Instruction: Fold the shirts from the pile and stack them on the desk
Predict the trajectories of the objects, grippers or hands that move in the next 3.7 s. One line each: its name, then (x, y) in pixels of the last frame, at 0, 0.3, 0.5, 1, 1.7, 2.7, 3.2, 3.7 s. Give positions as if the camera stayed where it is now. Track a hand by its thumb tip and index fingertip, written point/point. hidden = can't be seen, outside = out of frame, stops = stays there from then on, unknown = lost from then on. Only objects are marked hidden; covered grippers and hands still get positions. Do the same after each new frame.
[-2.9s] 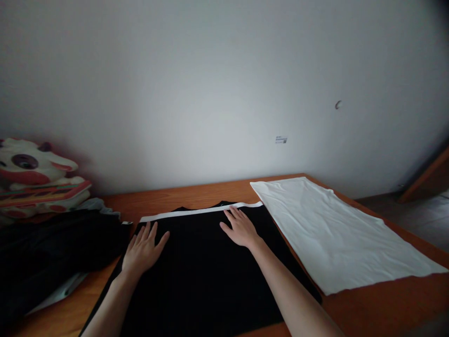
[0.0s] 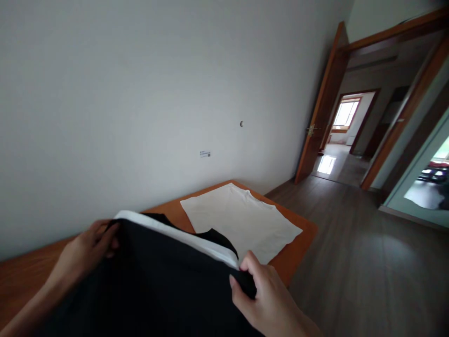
black shirt with white hem: (158, 286) (225, 226) (241, 227) (197, 233) stops
right hand: (233, 278)/(237, 276) (265, 214)/(269, 211) (270, 217)/(273, 210) (229, 262)/(226, 262) (206, 269)/(213, 247) (114, 295)/(122, 293) (115, 293)/(124, 289) (118, 292)/(125, 288)

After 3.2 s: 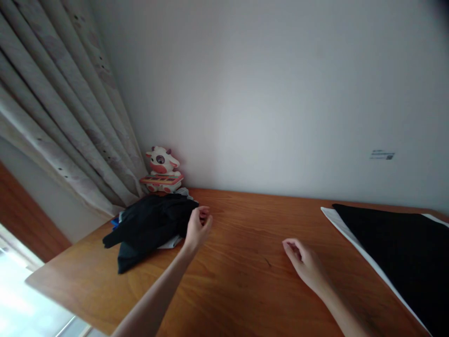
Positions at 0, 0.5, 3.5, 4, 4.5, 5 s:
black T-shirt with pink and white print: (154, 223) (163, 222) (258, 237) (253, 230) (255, 213) (247, 221)
left hand: (213, 214)/(208, 210) (178, 213)/(164, 201) (238, 225)/(233, 221) (277, 269)/(272, 245) (235, 217)/(240, 216) (228, 217)/(224, 214)
right hand: (284, 244)/(283, 245) (285, 244)/(283, 245) (301, 239)/(299, 229) (287, 247)/(293, 231) (302, 234)/(308, 223) (300, 236)/(298, 233)

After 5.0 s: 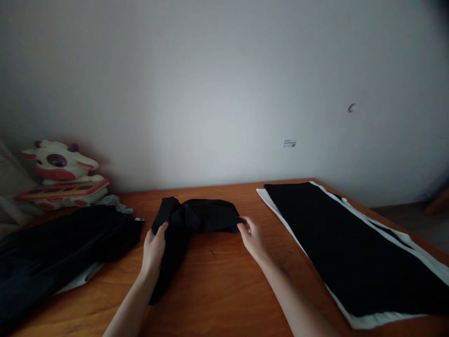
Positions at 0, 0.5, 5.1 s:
black T-shirt with pink and white print: (186, 221) (205, 222) (210, 286)
left hand: (167, 222)/(164, 219) (189, 231)/(182, 221) (205, 245)/(208, 240)
right hand: (238, 221)/(236, 219) (252, 209)/(239, 207) unknown

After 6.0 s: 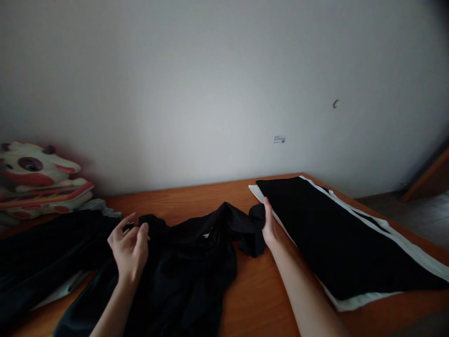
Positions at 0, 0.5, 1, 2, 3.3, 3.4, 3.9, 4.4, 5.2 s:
black T-shirt with pink and white print: (185, 268) (186, 275) (189, 274) (188, 280) (186, 275) (187, 280) (190, 262) (192, 261) (196, 258)

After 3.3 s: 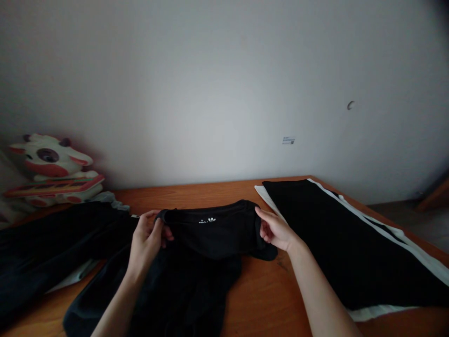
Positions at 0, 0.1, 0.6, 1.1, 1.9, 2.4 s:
black T-shirt with pink and white print: (193, 271) (193, 276) (196, 258) (197, 258) (201, 255) (200, 249)
left hand: (166, 216)/(162, 214) (166, 223)/(168, 226) (160, 213)/(158, 209) (166, 241)/(176, 227) (183, 233)/(173, 243) (165, 215)/(165, 219)
right hand: (255, 209)/(260, 225) (255, 228)/(262, 240) (250, 208)/(246, 201) (239, 226)/(243, 216) (240, 222)/(249, 225) (258, 203)/(256, 212)

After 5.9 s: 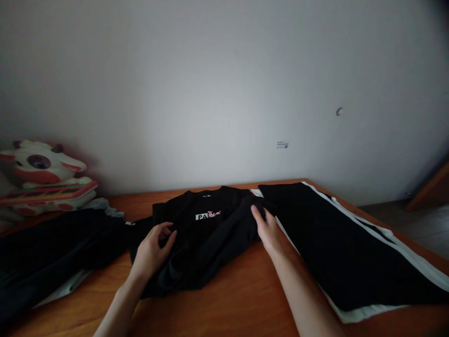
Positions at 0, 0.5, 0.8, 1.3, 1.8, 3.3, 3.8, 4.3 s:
black T-shirt with pink and white print: (200, 242) (202, 235) (205, 231) (200, 217) (197, 250) (207, 271) (205, 272) (194, 275)
left hand: (175, 230)/(171, 225) (179, 268)/(189, 243) (190, 261)/(194, 242) (141, 219)/(144, 223) unknown
right hand: (253, 209)/(250, 209) (241, 220)/(247, 204) (235, 230)/(238, 223) (261, 205)/(260, 201) (263, 206)/(248, 220) (226, 237)/(244, 250) (226, 236)/(242, 248) (220, 246)/(225, 251)

